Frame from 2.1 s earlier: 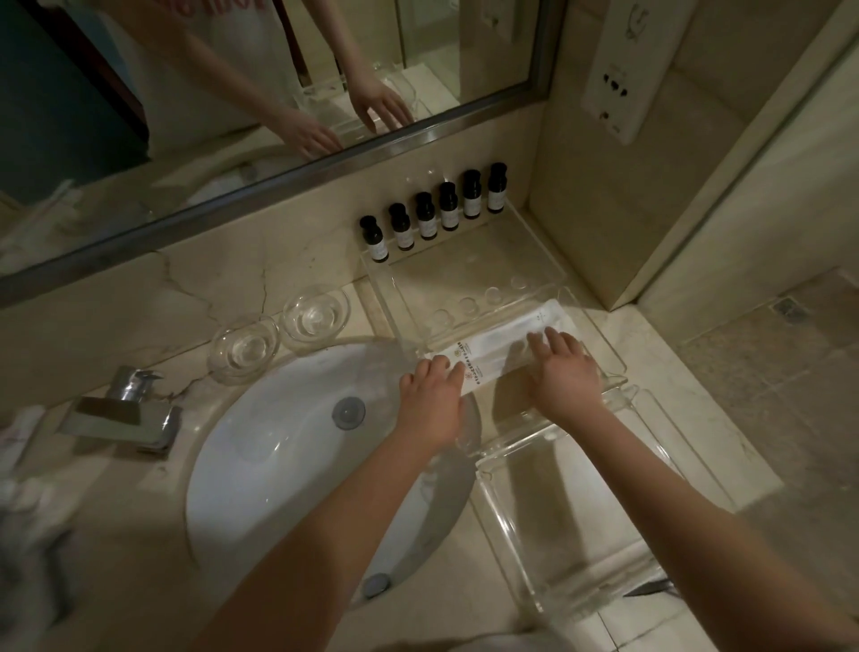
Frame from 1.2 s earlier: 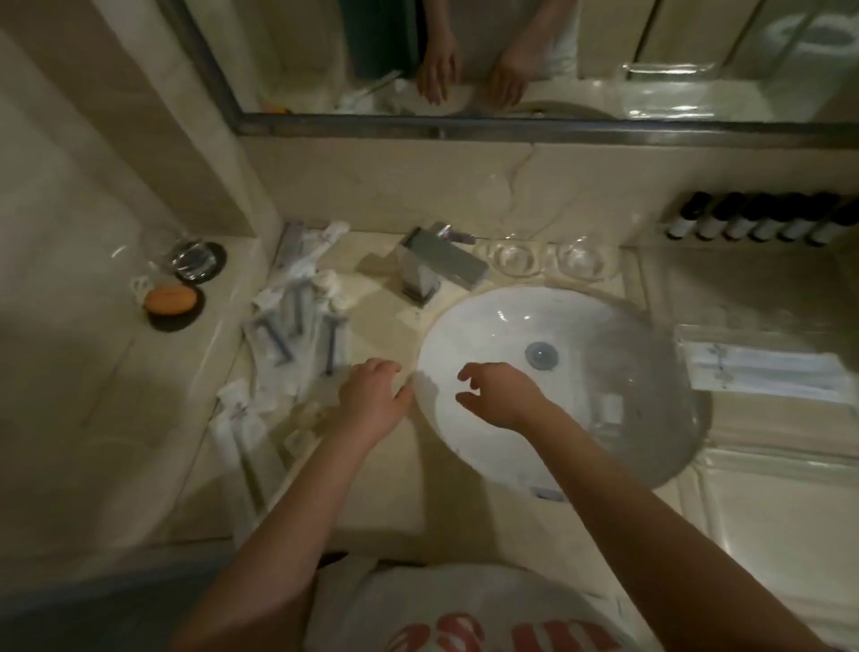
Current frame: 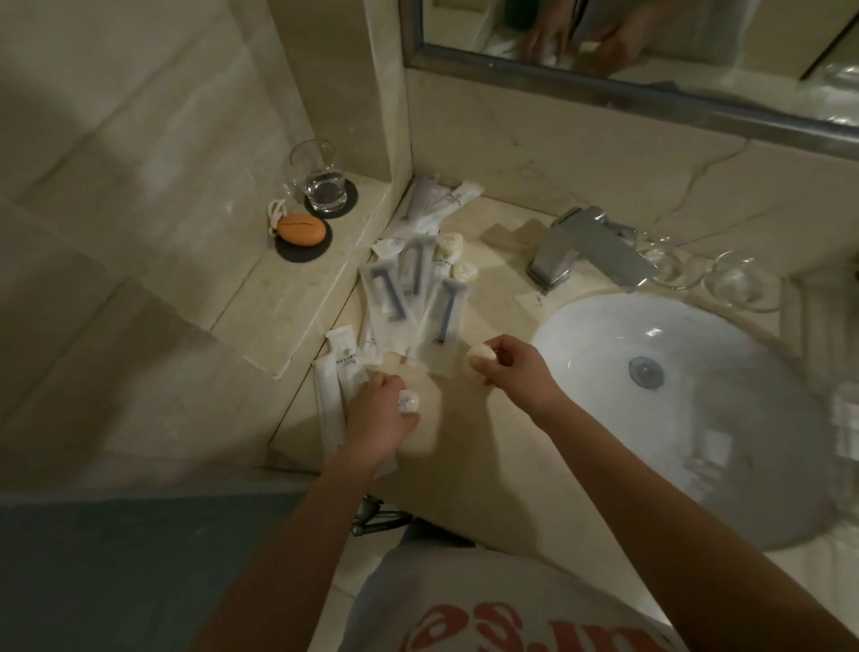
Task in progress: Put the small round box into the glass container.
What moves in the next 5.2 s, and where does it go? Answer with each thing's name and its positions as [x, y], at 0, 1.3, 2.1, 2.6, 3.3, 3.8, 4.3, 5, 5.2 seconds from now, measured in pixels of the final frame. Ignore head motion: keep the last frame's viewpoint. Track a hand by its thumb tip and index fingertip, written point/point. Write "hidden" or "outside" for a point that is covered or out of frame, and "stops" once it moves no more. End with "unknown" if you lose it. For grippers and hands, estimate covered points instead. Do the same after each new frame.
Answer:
small round white box: [408, 401] [662, 211] [635, 203] [634, 204] [663, 222] [658, 262] [653, 264] [656, 256] [653, 255]
small round white box: [481, 355] [694, 247] [669, 253] [655, 256] [698, 256] [713, 257] [688, 269] stops
left hand: [420, 412]/[405, 387] [661, 230]/[658, 197] [637, 220]/[637, 191] [638, 220]/[639, 190] [660, 232]/[673, 205] [656, 254]/[676, 249] [662, 271]/[659, 243] [667, 253]/[663, 228] [683, 243]/[677, 207]
right hand: [470, 360]/[478, 358] [691, 252]/[692, 241] [674, 250]/[663, 229] [649, 267]/[658, 242] [687, 262]/[693, 241] [706, 262]/[714, 243] [692, 267]/[694, 255] [698, 267]/[706, 235] [718, 262]/[732, 232]

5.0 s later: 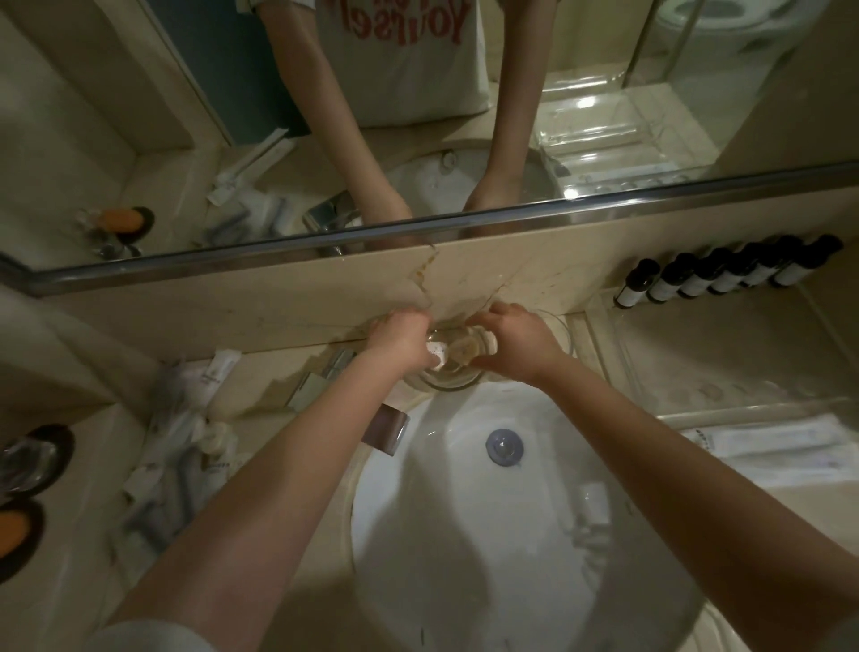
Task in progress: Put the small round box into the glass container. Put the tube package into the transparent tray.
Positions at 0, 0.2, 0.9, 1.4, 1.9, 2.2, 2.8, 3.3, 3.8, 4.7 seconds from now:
frosted packet with tube and razor: [150, 535] [150, 535] [150, 535] [150, 535] [158, 544] [158, 546] [163, 583] [466, 495] [609, 407] [629, 372]
frosted packet with tube and razor: hidden hidden hidden [215, 553] [235, 543] [238, 556] [271, 558] [605, 510] [715, 383] [686, 366]
left hand: [438, 356]/[428, 326] [431, 361]/[415, 317] [213, 567]/[199, 529] [147, 595]/[116, 575] [167, 544]/[117, 540] [169, 545]/[137, 539] [173, 572]/[168, 565] [486, 493]/[485, 478] [629, 404]/[620, 402] [640, 354]/[652, 357]
right hand: [470, 362]/[467, 320] [473, 366]/[476, 322] [291, 554]/[282, 510] [209, 581]/[239, 507] [221, 538]/[258, 487] [209, 553]/[231, 543] [244, 554]/[260, 546] [594, 496]/[589, 488] [710, 381]/[708, 365] [691, 370]/[686, 365]

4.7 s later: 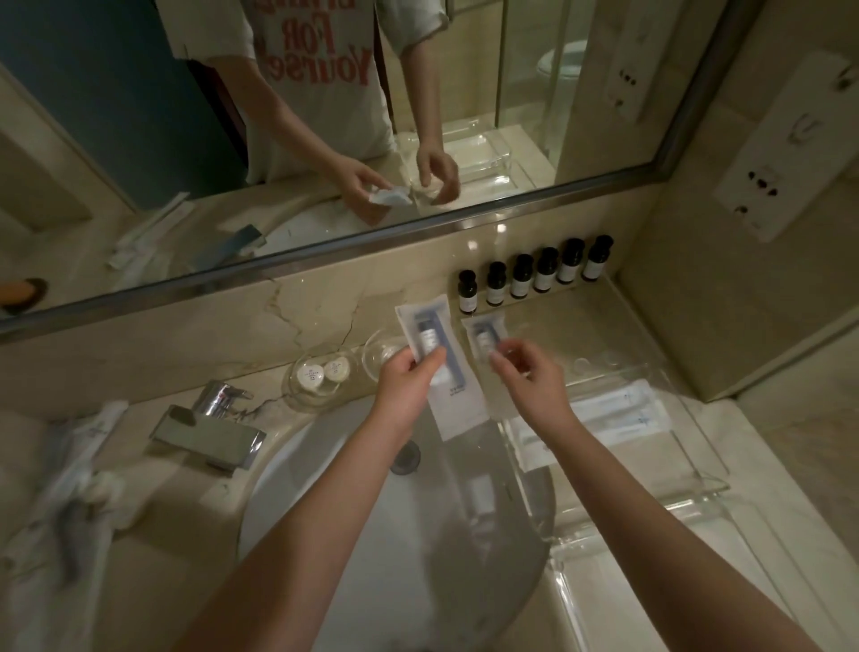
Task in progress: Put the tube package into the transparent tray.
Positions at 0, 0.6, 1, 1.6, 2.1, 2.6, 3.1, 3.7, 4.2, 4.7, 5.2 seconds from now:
small round white box: [102, 488] [102, 488] [102, 488] [102, 488] [102, 488] [102, 488] [102, 488] [102, 488] [100, 487] [89, 484] [115, 500]
frosted packet with tube and razor: [440, 363] [500, 359] stops
frosted packet with tube and razor: [491, 352] [554, 341] [544, 346] stops
frosted packet with tube and razor: [70, 542] [70, 542] [70, 542] [70, 542] [70, 542] [70, 542] [70, 542] [70, 542] [43, 548] [3, 574] [25, 567]
left hand: [442, 346]/[450, 347] [515, 371]/[498, 330] [519, 391]/[502, 341] [513, 386]/[497, 339] [432, 420]/[419, 371] [201, 615]/[192, 567] outside [50, 556]/[34, 555] [41, 551]/[34, 553] outside outside/[6, 570]
right hand: [492, 355]/[493, 351] [556, 355]/[560, 359] [542, 351]/[555, 336] [542, 349]/[560, 327] [488, 415]/[500, 373] [263, 585]/[265, 542] outside/[101, 619] [99, 530]/[127, 489] [74, 515]/[104, 465] [71, 507]/[79, 468] [108, 526]/[78, 502]

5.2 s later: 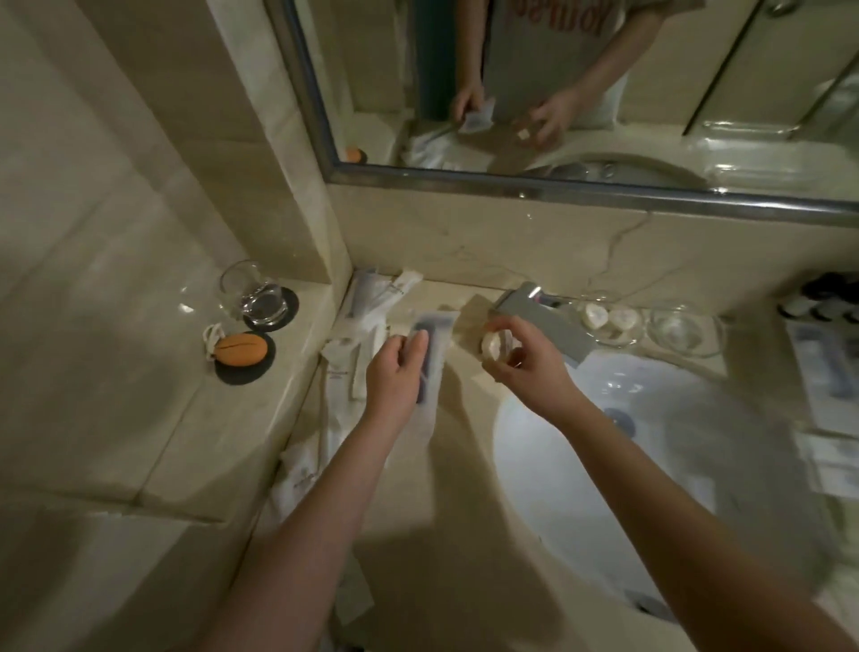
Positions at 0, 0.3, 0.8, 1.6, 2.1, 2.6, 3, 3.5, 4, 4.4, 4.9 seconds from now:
small round white box: [498, 345] [634, 361] [748, 362] [708, 323] [708, 330] stops
frosted packet with tube and razor: [424, 366] [551, 371] [662, 356] [659, 330] [671, 337] [827, 383] outside outside outside outside outside
left hand: [421, 332]/[419, 362] [558, 340]/[544, 367] [676, 335]/[658, 348] [670, 310]/[658, 319] [684, 313]/[672, 321] outside/[824, 376] outside outside/[838, 381] outside outside [857, 399]/[848, 367]
right hand: [486, 363]/[483, 335] [614, 370]/[624, 353] [730, 374]/[737, 347] [696, 339]/[687, 309] [718, 330]/[721, 308] [834, 409]/[833, 414] outside outside outside outside outside

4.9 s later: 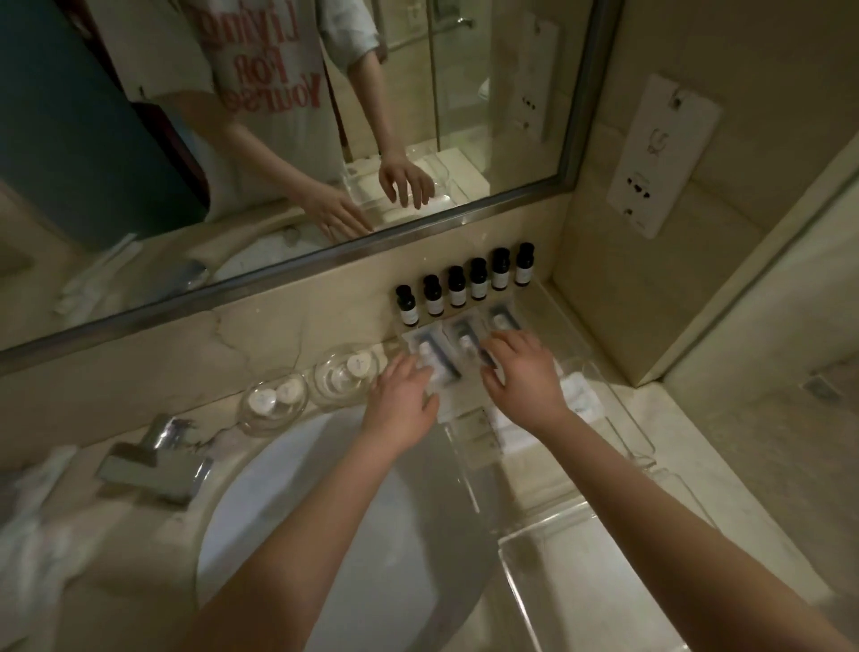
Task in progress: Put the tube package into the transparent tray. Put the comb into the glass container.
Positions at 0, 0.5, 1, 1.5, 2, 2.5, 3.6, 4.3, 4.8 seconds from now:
small round white box: [69, 561] [69, 561] [69, 561] [69, 561] [72, 533] [74, 521] [188, 504] [325, 365] [338, 362]
frosted packet with tube and razor: [4, 499] [4, 499] [4, 499] [4, 499] [4, 499] [6, 494] [76, 493] [182, 379] [195, 380]
left hand: [434, 389]/[431, 360] [261, 548]/[250, 516] outside outside outside outside [26, 538]/[35, 531] [156, 398]/[155, 398] [168, 399]/[167, 398]
right hand: [486, 372]/[483, 348] [311, 511]/[307, 484] outside [21, 612]/[56, 553] [53, 568]/[82, 540] [56, 525]/[75, 511] [178, 520]/[182, 502] [327, 365]/[320, 369] [324, 367]/[334, 346]

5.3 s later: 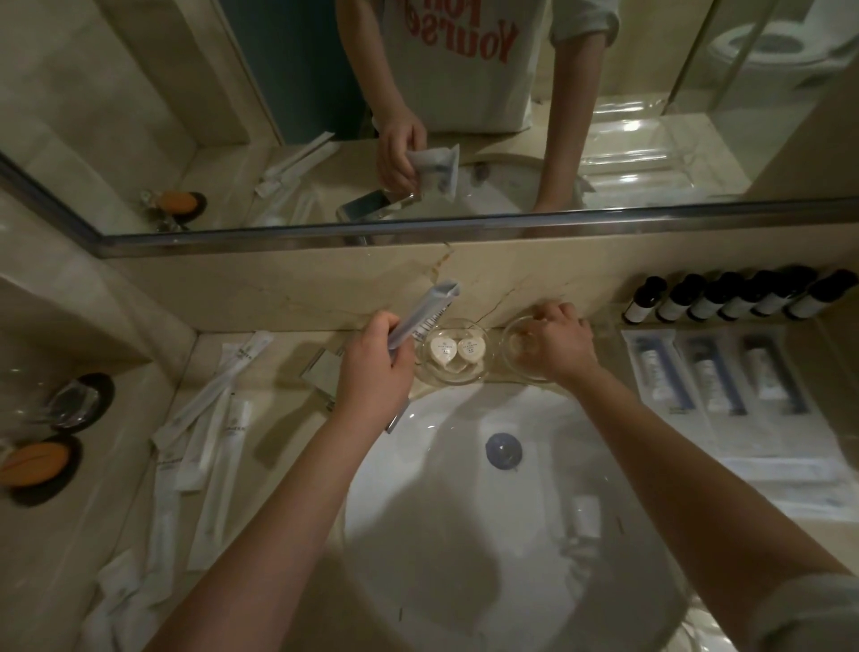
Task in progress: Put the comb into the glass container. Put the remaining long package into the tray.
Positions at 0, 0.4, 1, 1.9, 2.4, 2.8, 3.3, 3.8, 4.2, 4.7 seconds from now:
frosted packet with tube and razor: [419, 319] [429, 322] [573, 430] [771, 493] outside [841, 388] [828, 377] stops
left hand: [403, 335]/[402, 330] [415, 336]/[413, 335] [522, 478]/[534, 448] [782, 508]/[790, 516] [832, 421]/[807, 400] [726, 429]/[714, 382] [721, 433]/[714, 387] [728, 431]/[722, 382] [605, 493]/[595, 441] [323, 598]/[313, 553]
right hand: [510, 351]/[514, 329] [528, 351]/[532, 317] [614, 416]/[595, 438] [839, 544]/[797, 536] outside outside [844, 405]/[852, 387] [832, 435]/[858, 401] [683, 513]/[692, 463] [393, 618]/[392, 561]

